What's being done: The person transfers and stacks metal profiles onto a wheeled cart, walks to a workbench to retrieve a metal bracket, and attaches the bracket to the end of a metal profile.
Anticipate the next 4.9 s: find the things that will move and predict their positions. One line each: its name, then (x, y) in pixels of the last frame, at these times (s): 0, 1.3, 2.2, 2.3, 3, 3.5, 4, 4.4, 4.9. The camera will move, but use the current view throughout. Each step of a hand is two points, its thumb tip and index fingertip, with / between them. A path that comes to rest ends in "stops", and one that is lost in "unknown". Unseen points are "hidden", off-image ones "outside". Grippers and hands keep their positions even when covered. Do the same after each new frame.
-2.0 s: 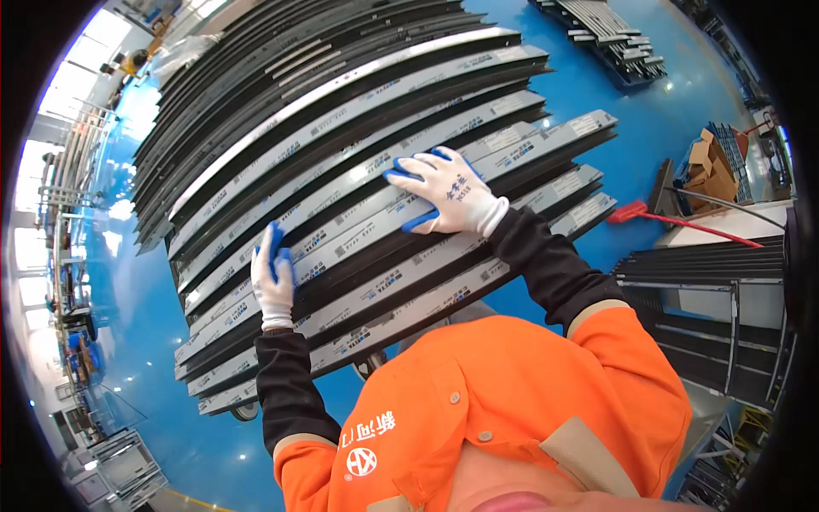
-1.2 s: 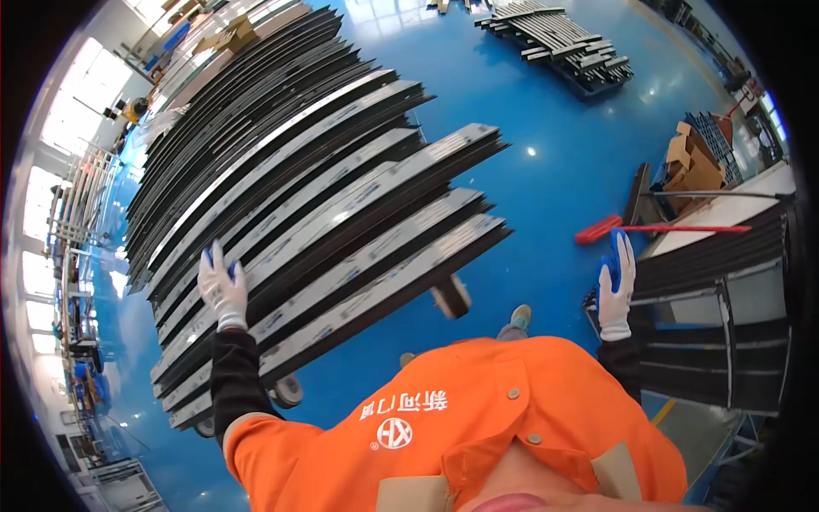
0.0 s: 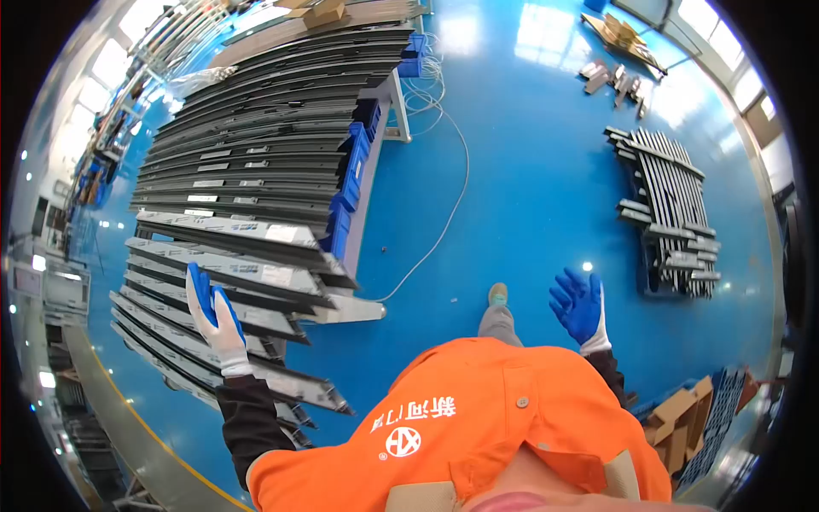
bundle of dark metal profiles with black hinges: (288, 74) (333, 52) (318, 53) (312, 54) (310, 62) (305, 67) stops
second bundle of dark metal profiles with black hinges: (256, 134) (256, 134) (256, 134) (256, 134) (256, 134) (256, 134) (271, 118) (270, 95) (256, 56)
left hand: (215, 294)/(191, 271) (372, 70)/(386, 58) (361, 62)/(363, 52) (361, 64)/(364, 63) (354, 72)/(356, 82) (391, 77)/(390, 87) (320, 149)/(322, 152) (325, 131)/(326, 110) (355, 213)/(350, 211)
right hand: (594, 279)/(569, 272) (417, 30)/(407, 42) (392, 36)/(385, 45) (386, 31)/(379, 42) (383, 34)/(375, 47) (406, 42)/(401, 52) (345, 62)/(325, 61) (343, 96)/(326, 93) (331, 120)/(301, 116)

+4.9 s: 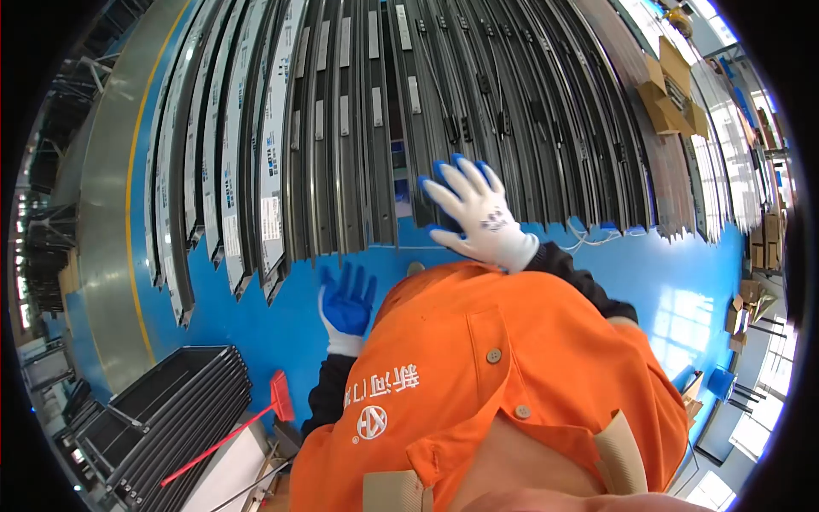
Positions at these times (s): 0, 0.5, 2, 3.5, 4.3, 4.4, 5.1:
bundle of dark metal profiles with silver plates: (365, 90) (365, 100) (387, 90) (375, 61) (516, 15) (541, 35) (609, 138)
left hand: (338, 282)/(346, 266) (316, 256)/(322, 234) (381, 218)/(412, 204) (332, 202)/(363, 184) (525, 56)/(580, 73) (597, 124)/(631, 135) (658, 269)/(667, 259)
right hand: (439, 226)/(436, 176) (387, 254)/(399, 213) (435, 156)/(427, 139) (416, 136)/(433, 112) (658, 28)/(614, 25) (688, 94)/(645, 70) (690, 234)/(674, 208)

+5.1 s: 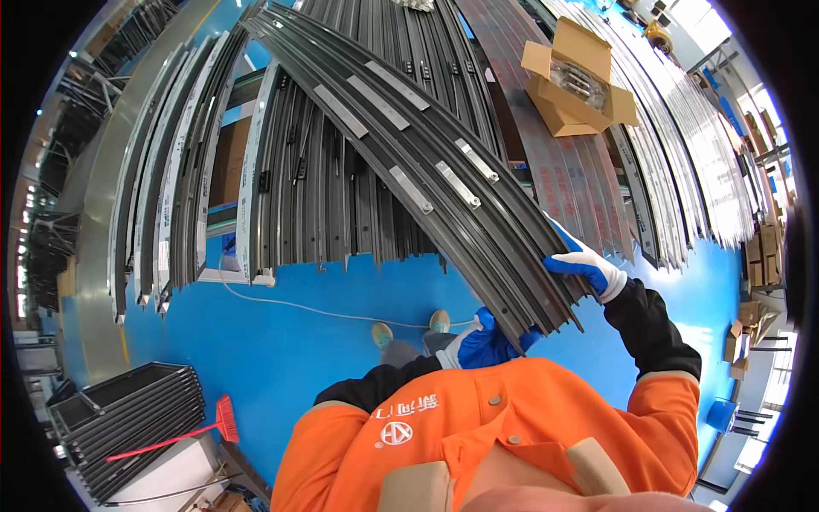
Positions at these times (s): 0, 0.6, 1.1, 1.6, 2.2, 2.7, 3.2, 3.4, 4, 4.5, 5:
bundle of dark metal profiles with silver plates: (409, 154) (413, 161) (429, 166) (467, 132) (477, 119) (485, 124) (480, 110) (480, 110) (468, 104) stops
dark metal profile with hinge arm: (260, 160) (260, 160) (260, 160) (260, 160) (257, 136) (243, 145) (227, 142) (208, 151) (229, 155) (243, 148) (251, 134)
left hand: (485, 313)/(517, 299) (485, 344)/(491, 348) (415, 186)/(380, 163) (459, 148)/(432, 116) (254, 227)/(231, 209) (238, 225)/(229, 207) (223, 241)/(214, 211) (193, 240)/(208, 219) (220, 259)/(225, 228) (245, 258)/(245, 228) (248, 139)/(257, 144)
right hand: (551, 257)/(533, 223) (505, 318)/(512, 249) (486, 349)/(509, 291) (517, 300)/(537, 241) (524, 289)/(537, 230) (531, 269)/(546, 228) (535, 259)/(550, 226) (512, 234)/(531, 197) (259, 179)/(273, 126) (260, 190)/(272, 171) (246, 218)/(252, 178)

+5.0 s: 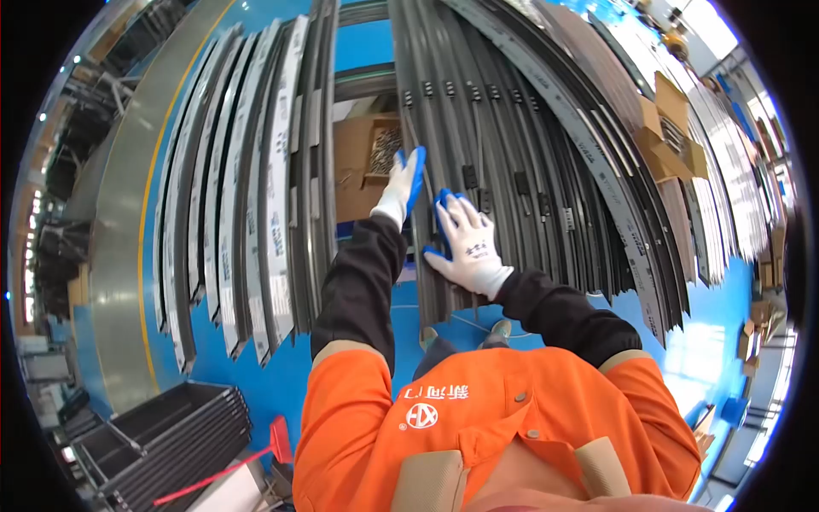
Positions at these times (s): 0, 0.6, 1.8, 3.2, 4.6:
bundle of dark metal profiles with silver plates: (599, 134) (599, 134) (599, 134) (599, 134) (597, 160)
dark metal profile with hinge arm: (416, 147) (406, 175) stops
pair of dark metal profiles with silver plates: (308, 160) (307, 178) (308, 186) (495, 161) (553, 165)
left hand: (420, 155)/(405, 158) (337, 303)/(298, 289) (294, 347)/(297, 323) (598, 326)/(565, 318) (562, 157)/(557, 156)
right hand: (432, 254)/(440, 206) (366, 301)/(361, 240) (340, 265)/(327, 270) (610, 305)/(608, 253) (611, 309)/(642, 279)

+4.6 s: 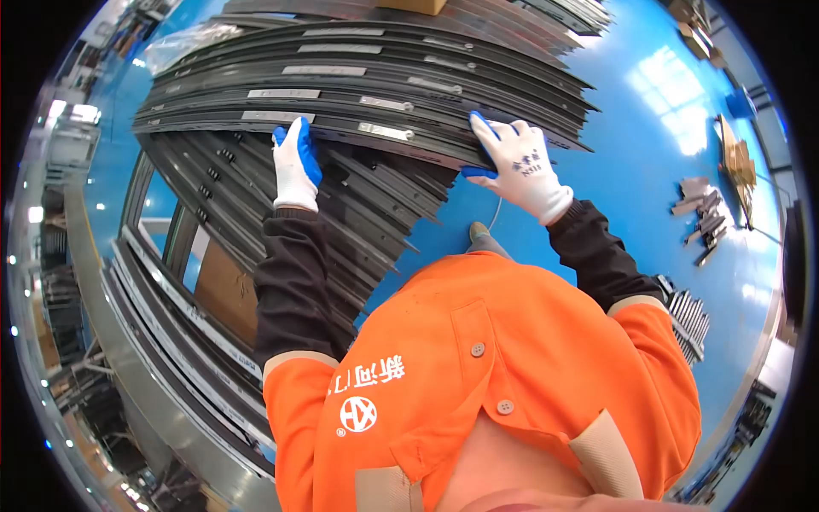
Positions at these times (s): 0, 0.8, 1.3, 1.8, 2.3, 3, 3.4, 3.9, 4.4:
bundle of dark metal profiles with silver plates: (371, 67) (373, 81) (351, 55) stops
pair of dark metal profiles with silver plates: (339, 115) (343, 127) (331, 101) stops
metal profile with white film: (179, 294) (179, 294) (179, 294) (223, 359) (205, 318) (209, 304) (235, 315) (217, 309) (213, 300)
metal profile with white film: (206, 358) (206, 358) (206, 358) (206, 358) (203, 356) (196, 342) (191, 401) (191, 401) (188, 383)
left hand: (302, 123)/(302, 125) (394, 119)/(379, 83) (307, 232)/(270, 215) (337, 508)/(318, 510) (259, 429)/(228, 425) (266, 373)/(241, 362) (276, 449)/(252, 445) (273, 435)/(280, 423) (264, 479)/(242, 484)
right hand: (481, 170)/(473, 115) (564, 92)/(559, 72) (633, 59)/(615, 38) (297, 426)/(255, 402) (279, 385)/(250, 373) (277, 383)/(254, 368) (283, 397)/(261, 377) (274, 407)/(253, 383) (264, 401)/(244, 374)

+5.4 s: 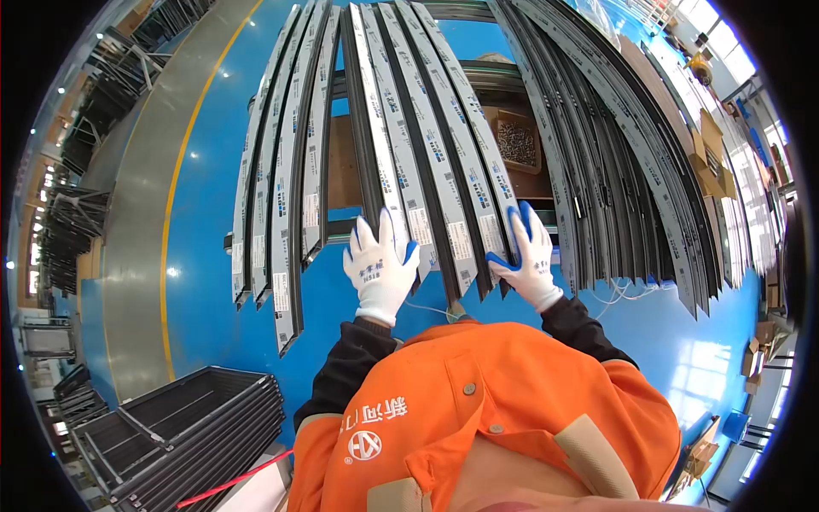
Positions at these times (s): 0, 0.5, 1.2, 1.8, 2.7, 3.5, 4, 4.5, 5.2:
metal profile with white film: (484, 134) (482, 128) (502, 141) (497, 106) (497, 106) (497, 106) (497, 106) (511, 134) (494, 131)
metal profile with white film: (463, 141) (456, 131) (457, 141) (453, 100) (453, 100) (453, 100) (453, 100) (492, 150) (474, 147)
metal profile with white film: (433, 141) (426, 137) (421, 133) (421, 133) (421, 133) (421, 133) (421, 133) (457, 152) (447, 144)
metal profile with white film: (402, 141) (394, 131) (390, 137) (390, 137) (390, 137) (390, 137) (390, 137) (421, 147) (413, 141)
metal profile with white film: (377, 134) (363, 130) (357, 133) (357, 133) (357, 133) (357, 133) (357, 133) (356, 145) (357, 133)
metal profile with white film: (315, 134) (315, 134) (316, 149) (332, 130) (349, 139) (326, 156) (313, 162) (310, 155) (310, 155)
left hand: (413, 248)/(377, 218) (398, 235)/(368, 206) (335, 203)/(311, 176) (347, 252)/(319, 231) (349, 264)/(334, 252) (346, 327)/(312, 313) (323, 297)/(294, 275) (426, 275)/(426, 233) (409, 283)/(407, 248)
right hand: (496, 253)/(517, 212) (465, 262)/(471, 225) (471, 268)/(473, 232) (438, 184)/(424, 145) (337, 118)/(345, 117) (307, 142)/(336, 113) (299, 129)/(307, 102) (497, 125)/(525, 120) (473, 123)/(500, 108)

